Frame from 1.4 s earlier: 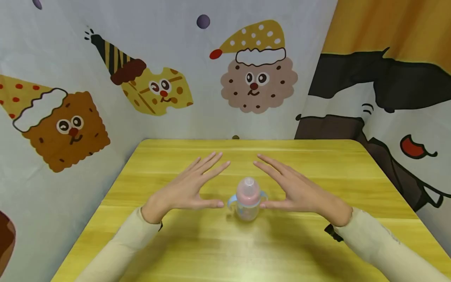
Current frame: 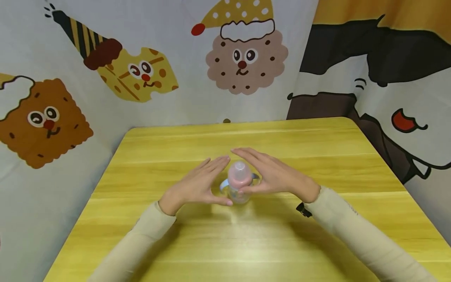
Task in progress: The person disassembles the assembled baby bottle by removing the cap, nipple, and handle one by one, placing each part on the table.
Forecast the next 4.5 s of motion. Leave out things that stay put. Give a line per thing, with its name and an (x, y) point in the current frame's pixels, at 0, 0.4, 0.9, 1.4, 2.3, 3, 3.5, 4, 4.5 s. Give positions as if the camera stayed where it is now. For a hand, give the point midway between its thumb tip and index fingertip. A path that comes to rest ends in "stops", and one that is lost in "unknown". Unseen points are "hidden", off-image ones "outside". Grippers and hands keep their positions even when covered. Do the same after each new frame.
clear baby bottle with blue handles: (240, 197) (240, 197) (240, 197) (240, 188) (226, 165) (222, 165) (217, 164) (227, 155) (226, 159)
translucent bottle cap: (240, 171) (240, 171) (240, 171) (244, 168) (257, 149) (257, 148) (252, 150) (264, 140) (261, 142)
nipple with pink ring and straw: (240, 182) (240, 182) (240, 182) (242, 178) (243, 155) (242, 154) (236, 156) (247, 145) (244, 147)
left hand: (231, 181) (240, 185) (243, 188) (245, 187) (231, 163) (226, 166) (224, 167) (229, 160) (229, 161)
right hand: (237, 172) (235, 172) (236, 174) (240, 172) (252, 154) (253, 153) (249, 156) (261, 147) (258, 147)

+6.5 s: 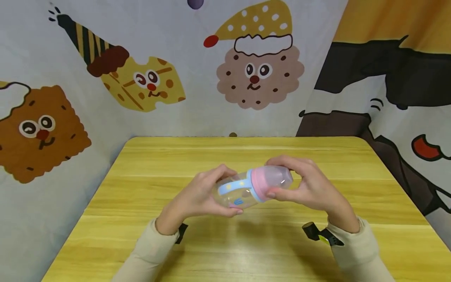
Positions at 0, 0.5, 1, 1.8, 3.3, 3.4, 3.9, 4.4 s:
clear baby bottle with blue handles: (236, 192) (231, 195) (234, 200) (234, 196) (220, 187) (218, 186) (215, 185) (213, 184)
translucent bottle cap: (278, 178) (274, 183) (280, 187) (303, 166) (328, 139) (328, 138) (326, 137) (317, 140)
nipple with pink ring and straw: (260, 184) (255, 189) (260, 194) (264, 190) (251, 180) (249, 178) (247, 176) (245, 174)
left hand: (240, 197) (236, 200) (239, 207) (239, 201) (226, 193) (225, 193) (222, 191) (221, 188)
right hand: (268, 182) (264, 186) (271, 191) (298, 167) (327, 135) (326, 135) (324, 135) (316, 139)

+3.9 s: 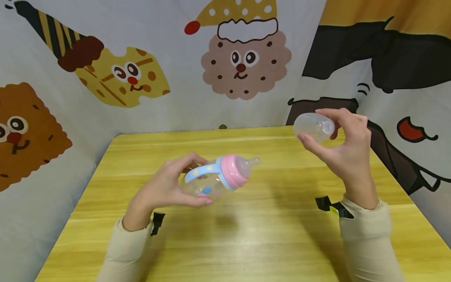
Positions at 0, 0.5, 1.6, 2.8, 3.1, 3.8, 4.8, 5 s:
clear baby bottle with blue handles: (203, 181) (201, 180) (202, 175) (194, 172) (192, 171) stops
translucent bottle cap: (314, 127) (304, 130) (298, 129) (296, 133) (295, 134) (294, 141) (289, 153) (289, 154)
nipple with pink ring and straw: (235, 170) (234, 168) (233, 166) (224, 159) (223, 157) (221, 155) stops
left hand: (211, 187) (210, 184) (208, 181) (200, 176) stops
right hand: (312, 124) (304, 129) (301, 128) (298, 132) (297, 134) (295, 140) (290, 149) (290, 150)

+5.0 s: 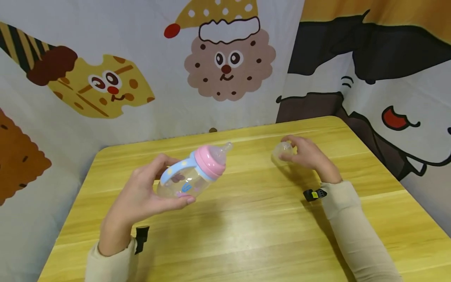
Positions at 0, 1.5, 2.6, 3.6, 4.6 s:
clear baby bottle with blue handles: (181, 179) (192, 184) (191, 187) (191, 183) (208, 189)
translucent bottle cap: (281, 153) (290, 157) (294, 163) stops
nipple with pink ring and straw: (211, 161) (222, 168) (224, 169) (220, 163) (238, 171)
left hand: (188, 187) (201, 192) (199, 194) (198, 189) (215, 194)
right hand: (282, 149) (283, 155) (286, 149) (288, 123) (234, 169)

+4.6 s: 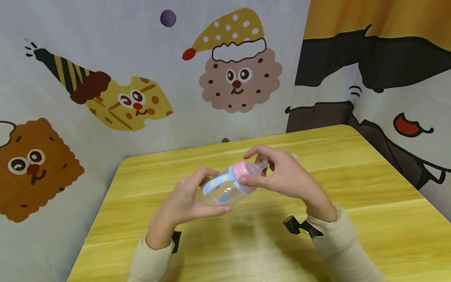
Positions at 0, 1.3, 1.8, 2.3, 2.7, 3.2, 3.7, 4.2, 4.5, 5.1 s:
clear baby bottle with blue handles: (220, 190) (217, 196) (213, 196) (216, 197) (217, 196) (217, 194) (221, 193) (223, 193) (223, 192) (220, 189)
left hand: (226, 194) (223, 201) (220, 204) (223, 203) (222, 202) (222, 201) (224, 201) (226, 200) (226, 199) (222, 197)
right hand: (243, 172) (239, 184) (238, 189) (242, 185) (244, 179) (246, 175) (252, 172) (256, 180) (252, 180) (249, 176)

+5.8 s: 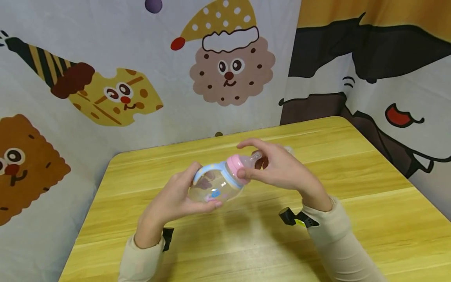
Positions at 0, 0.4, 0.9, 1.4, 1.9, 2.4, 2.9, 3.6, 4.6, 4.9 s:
nipple with pink ring and straw: (240, 167) (242, 163) (245, 158) (252, 151) (261, 141) (270, 133) (276, 127) (277, 130) (272, 134) (274, 134)
right hand: (239, 162) (242, 166) (245, 161) (252, 154) (262, 145) (270, 135) (276, 129) (277, 132) (272, 136) (273, 136)

